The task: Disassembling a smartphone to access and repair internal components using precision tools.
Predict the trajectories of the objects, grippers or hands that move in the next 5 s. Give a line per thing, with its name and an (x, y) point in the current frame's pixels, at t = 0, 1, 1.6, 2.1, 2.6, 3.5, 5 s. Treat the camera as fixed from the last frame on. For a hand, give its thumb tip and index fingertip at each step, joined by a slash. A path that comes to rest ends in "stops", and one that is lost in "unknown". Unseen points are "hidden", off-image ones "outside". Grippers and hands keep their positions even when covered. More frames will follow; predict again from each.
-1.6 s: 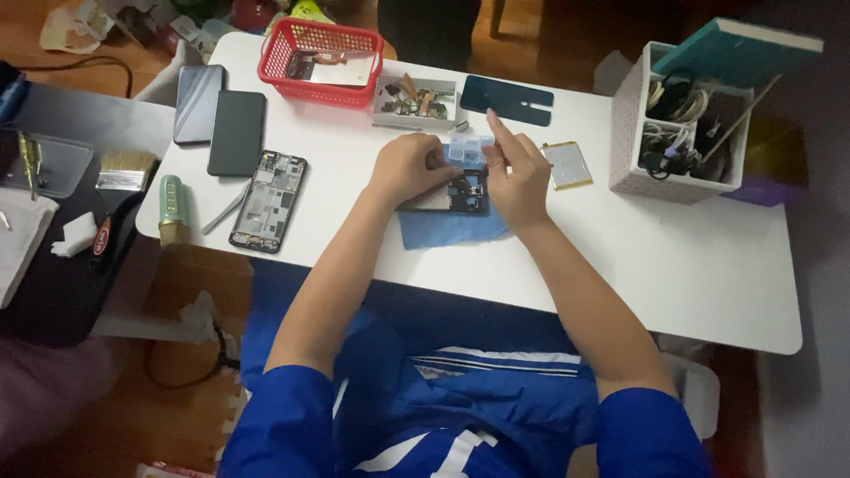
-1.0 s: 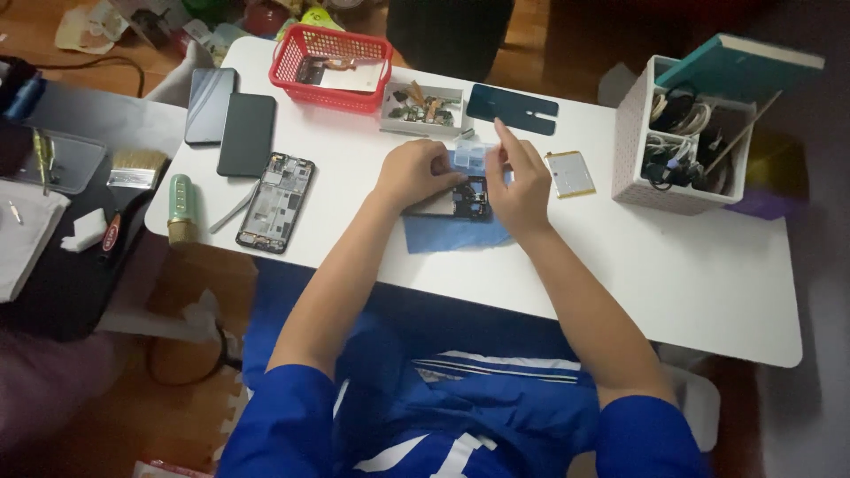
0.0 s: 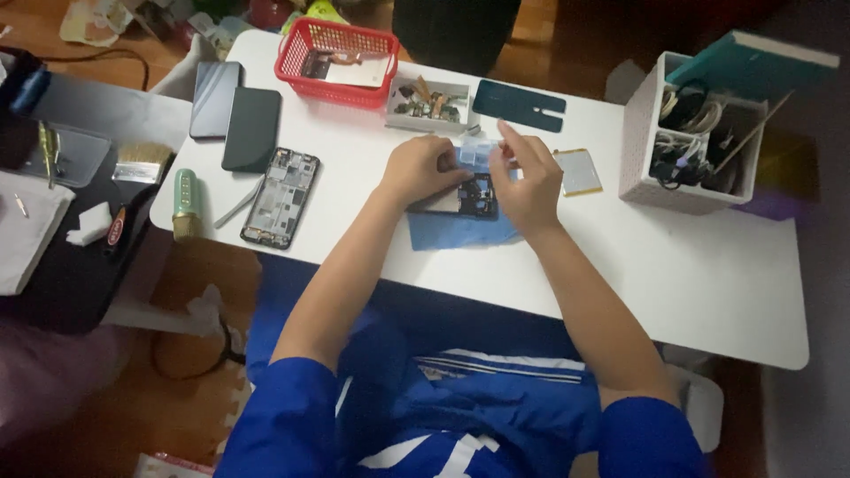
red precision screwdriver: (502, 157) (505, 157) (504, 159) (505, 158) (501, 158) (508, 156) (518, 149)
left hand: (467, 175)/(453, 165) (465, 176)/(452, 165) (467, 175)/(452, 166) (468, 176)/(453, 166) (468, 175)/(453, 164) (465, 176)/(453, 164) (480, 190)/(482, 180)
right hand: (497, 147)/(500, 124) (491, 151)/(501, 125) (497, 149)/(498, 126) (511, 146)/(507, 120) (504, 146)/(500, 124) (511, 142)/(513, 116) (526, 144)/(533, 110)

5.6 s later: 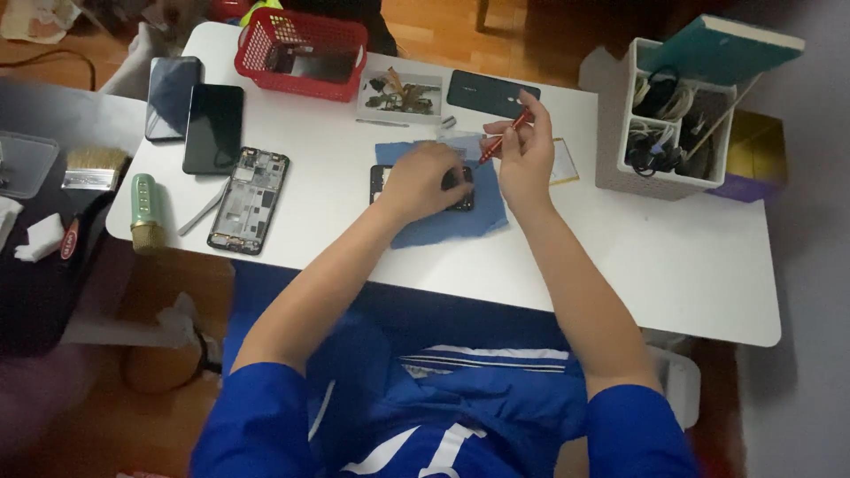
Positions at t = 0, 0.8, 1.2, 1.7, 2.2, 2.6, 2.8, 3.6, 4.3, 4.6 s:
red precision screwdriver: (505, 135) (505, 136) (504, 137) (501, 137) (478, 148) (481, 148) (479, 148) stops
left hand: (468, 190)/(461, 176) (437, 149)/(434, 146) (463, 161)/(462, 155) (459, 153)/(465, 146) (458, 171)/(442, 149) stops
right hand: (513, 132)/(522, 96) (515, 127)/(524, 97) (511, 128)/(522, 95) (507, 129)/(514, 97) (481, 146)/(474, 116) (480, 144)/(475, 119) (478, 145)/(474, 122) (467, 149)/(470, 126) (481, 138)/(481, 113) (472, 144)/(478, 117)

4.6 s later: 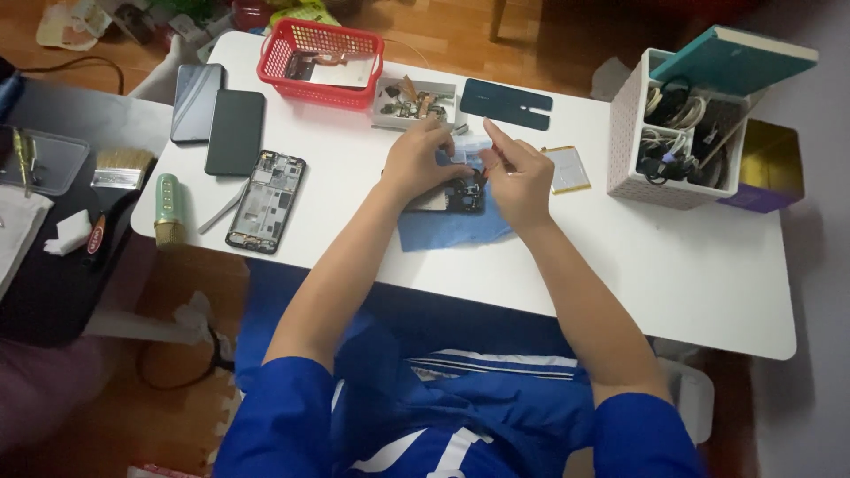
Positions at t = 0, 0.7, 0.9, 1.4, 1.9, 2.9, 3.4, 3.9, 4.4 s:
left hand: (464, 171)/(450, 155) (464, 173)/(449, 155) (463, 171)/(450, 155) (465, 170)/(451, 155) (464, 171)/(450, 155) (457, 146)/(432, 130) (473, 359)/(464, 343) (422, 346)/(415, 337) (423, 354)/(421, 350)
right hand: (483, 149)/(489, 123) (480, 147)/(481, 122) (477, 154)/(478, 128) (479, 151)/(478, 127) (488, 147)/(486, 120) (475, 151)/(475, 130) stops

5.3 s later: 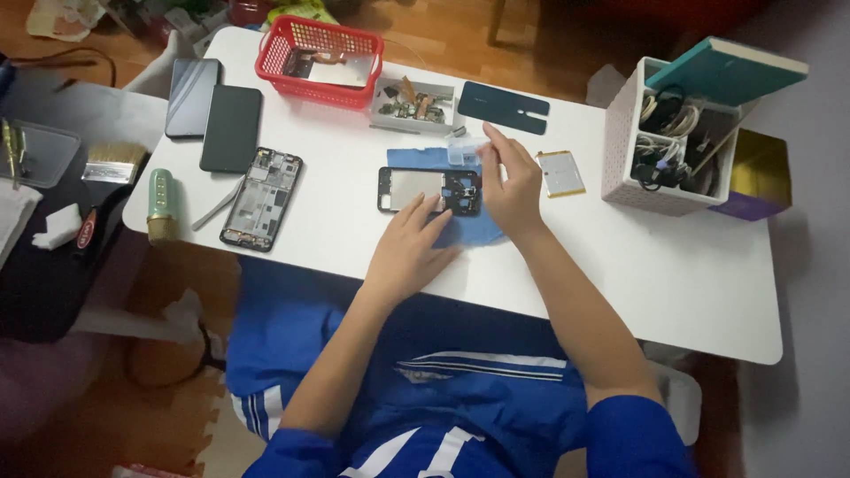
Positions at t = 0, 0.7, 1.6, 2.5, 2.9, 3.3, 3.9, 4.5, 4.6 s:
red precision screwdriver: (486, 159) (486, 161) (488, 160) (511, 141) (512, 140) (516, 139) (488, 183) (494, 168) (501, 172)
right hand: (484, 147)/(481, 125) (478, 152)/(472, 130) (493, 148)/(488, 118) (522, 135)/(526, 124) (521, 136)/(526, 125) (527, 134)/(531, 123) (472, 196)/(472, 189) (497, 142)/(488, 159) (514, 132)/(502, 153)

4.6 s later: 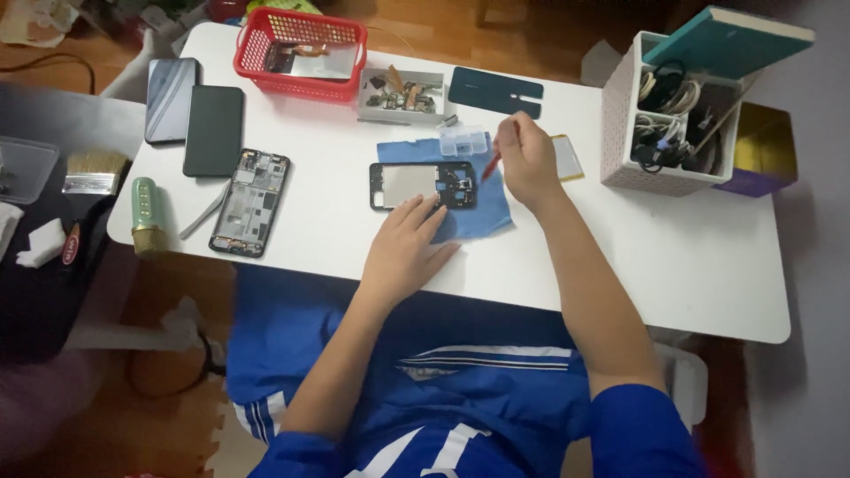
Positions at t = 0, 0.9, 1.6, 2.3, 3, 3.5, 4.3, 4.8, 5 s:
red precision screwdriver: (495, 161) (491, 161) (484, 164) (477, 147) (473, 150) (474, 146) (473, 157) stops
right hand: (507, 118)/(496, 140) (509, 121)/(501, 138) (495, 128)/(494, 143) (462, 150)/(483, 108) (469, 144)/(467, 112) (467, 147)/(464, 117) (472, 142)/(466, 123) (482, 137)/(473, 118) (454, 151)/(458, 123)

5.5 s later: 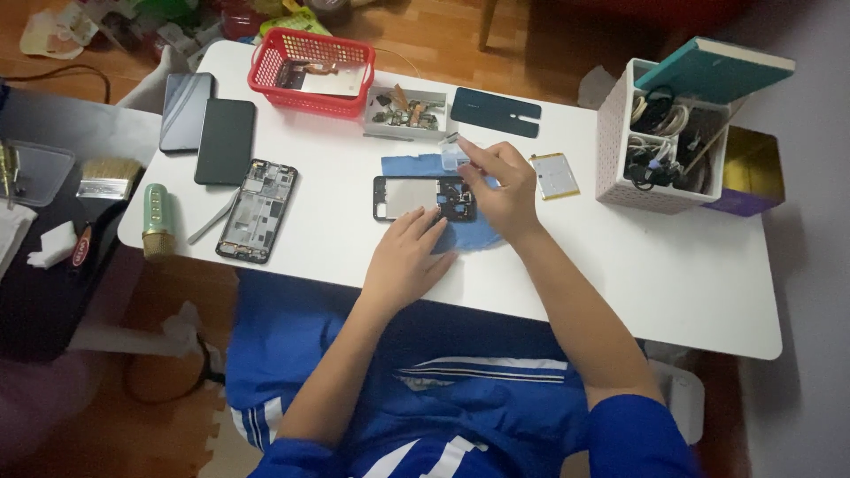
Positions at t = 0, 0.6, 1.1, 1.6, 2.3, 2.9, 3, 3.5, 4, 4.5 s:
red precision screwdriver: (474, 169) (473, 172) (474, 170) (477, 168) (475, 162) (472, 162) (476, 158) (491, 150) (522, 145) (513, 147)
right hand: (463, 164)/(463, 140) (477, 157)/(469, 133) (480, 153)/(470, 133) (472, 156)/(469, 133) (464, 163)/(466, 130) (458, 174)/(471, 120) (461, 173)/(480, 118) (470, 168)/(500, 113) (512, 137)/(545, 121) (503, 140)/(531, 133)

